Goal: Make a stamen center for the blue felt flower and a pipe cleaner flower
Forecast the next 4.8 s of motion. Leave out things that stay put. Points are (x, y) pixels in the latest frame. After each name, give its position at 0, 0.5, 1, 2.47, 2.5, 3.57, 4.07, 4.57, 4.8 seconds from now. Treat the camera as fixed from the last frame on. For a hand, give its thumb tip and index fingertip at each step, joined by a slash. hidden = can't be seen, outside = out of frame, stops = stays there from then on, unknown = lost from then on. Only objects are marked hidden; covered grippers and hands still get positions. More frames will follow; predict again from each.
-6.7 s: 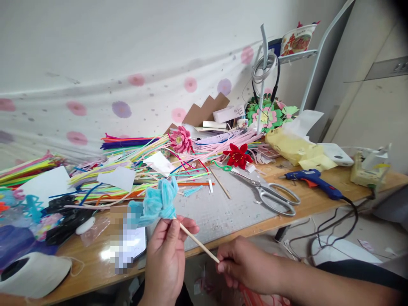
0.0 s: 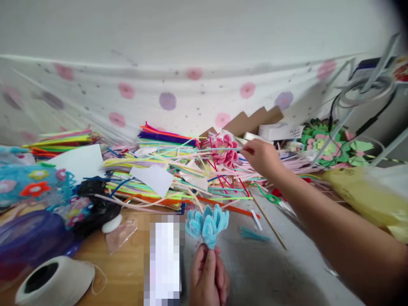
light blue flower on a wooden stick: (208, 229) (230, 225) outside outside outside outside (341, 293) outside outside
long light blue pipe cleaner: (214, 150) (285, 223) hidden hidden hidden hidden outside hidden hidden
left hand: (210, 244)/(221, 252) (238, 249)/(239, 254) outside outside outside outside outside outside outside

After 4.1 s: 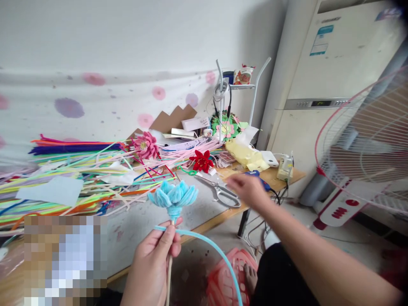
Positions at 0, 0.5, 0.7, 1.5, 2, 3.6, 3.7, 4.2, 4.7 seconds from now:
light blue flower on a wooden stick: (173, 201) (175, 202) (174, 201) (176, 206) (178, 205) (167, 205) stops
long light blue pipe cleaner: (220, 252) (216, 249) (213, 250) (231, 284) (230, 285) (215, 249) (214, 251) (232, 297) (226, 286)
blue hot glue gun: (256, 176) (260, 174) (267, 162) (228, 243) (226, 241) (250, 174) (250, 178) stops
left hand: (177, 224)/(180, 222) (176, 227)/(181, 238) (174, 228)/(180, 231) (176, 233)/(177, 246) (175, 232)/(178, 249) (168, 231)/(171, 249) (168, 231)/(171, 250) (168, 234)/(172, 251) (153, 238)/(166, 243)
right hand: (231, 188)/(230, 190) (261, 175)/(263, 176) (261, 179)/(264, 176) (222, 258)/(219, 257) (219, 254)/(220, 254) (249, 172)/(253, 173) (251, 170)/(257, 166) (172, 257)/(176, 245) (193, 237)/(182, 237)

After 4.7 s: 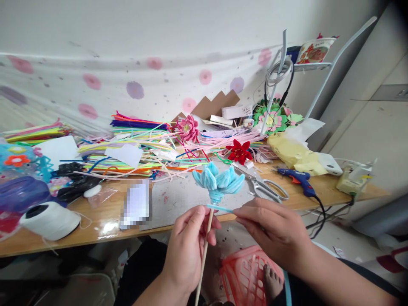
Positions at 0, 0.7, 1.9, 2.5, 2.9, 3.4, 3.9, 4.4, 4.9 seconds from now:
light blue flower on a wooden stick: (217, 184) (216, 187) (242, 213) (245, 241) (227, 209) (218, 187) (219, 189) (274, 254) (261, 245)
long light blue pipe cleaner: (286, 276) (287, 278) hidden (278, 181) (303, 204) (232, 224) (227, 220) (230, 232) (243, 222)
left hand: (205, 208)/(214, 216) (210, 204)/(218, 217) (227, 226)/(232, 252) (233, 242)/(230, 261) (224, 222)/(222, 239) (212, 206)/(215, 218) (209, 208)/(216, 224) (255, 259)/(258, 294) (249, 255)/(250, 274)
right hand: (242, 218)/(233, 215) (243, 220)/(234, 217) (238, 220)/(241, 228) (237, 213)/(239, 217) (246, 232)/(253, 242) (249, 230)/(236, 232) (238, 225)/(233, 229) (228, 227)/(228, 223) (243, 209)/(238, 215)

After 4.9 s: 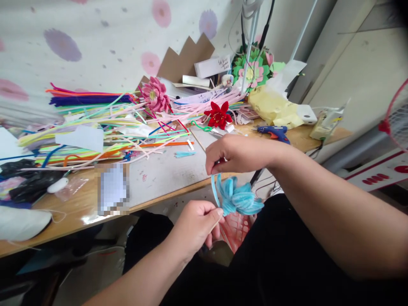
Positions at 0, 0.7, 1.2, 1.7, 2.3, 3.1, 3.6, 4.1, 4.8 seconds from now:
light blue flower on a wooden stick: (235, 200) (186, 160) (187, 168) (191, 167) (199, 166) (196, 156) (196, 154) stops
long light blue pipe cleaner: (214, 184) (200, 202) (200, 193) (246, 254) (240, 252) (241, 239) (244, 233) (244, 238) (224, 224)
left hand: (224, 210)/(225, 225) (184, 178)/(185, 192) (181, 191)/(182, 210) (180, 186)/(190, 207) (193, 191)/(195, 215) (193, 187)/(200, 196) (193, 184)/(199, 197) (193, 190)/(201, 199) (191, 195)/(195, 205)
right hand: (213, 172)/(209, 179) (221, 208)/(206, 213) (207, 191)/(206, 194) (186, 207)/(191, 202) (194, 201)/(207, 200) (192, 183)/(199, 189) (204, 175)/(201, 181) (196, 178)/(199, 187) (190, 179)/(199, 187)

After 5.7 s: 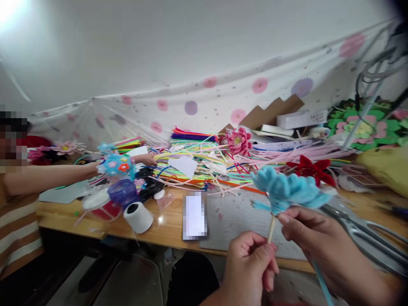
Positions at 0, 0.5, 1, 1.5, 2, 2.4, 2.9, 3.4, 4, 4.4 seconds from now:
light blue flower on a wooden stick: (286, 192) (294, 189) (307, 197) (319, 205) (362, 219) (353, 214) (352, 212) (353, 215) stops
long light blue pipe cleaner: (320, 277) outside outside outside hidden outside outside hidden hidden hidden
left hand: (273, 241)/(273, 252) (290, 242)/(295, 255) (306, 261)/(321, 281) (336, 291)/(331, 303) outside outside outside outside outside outside
right hand: (277, 216)/(279, 226) (300, 215)/(302, 224) (323, 233)/(315, 236) (342, 244)/(342, 251) (401, 282)/(379, 280) (398, 271)/(388, 278) (386, 266)/(375, 274) (404, 283)/(391, 287) (402, 279)/(391, 286) outside/(395, 294)

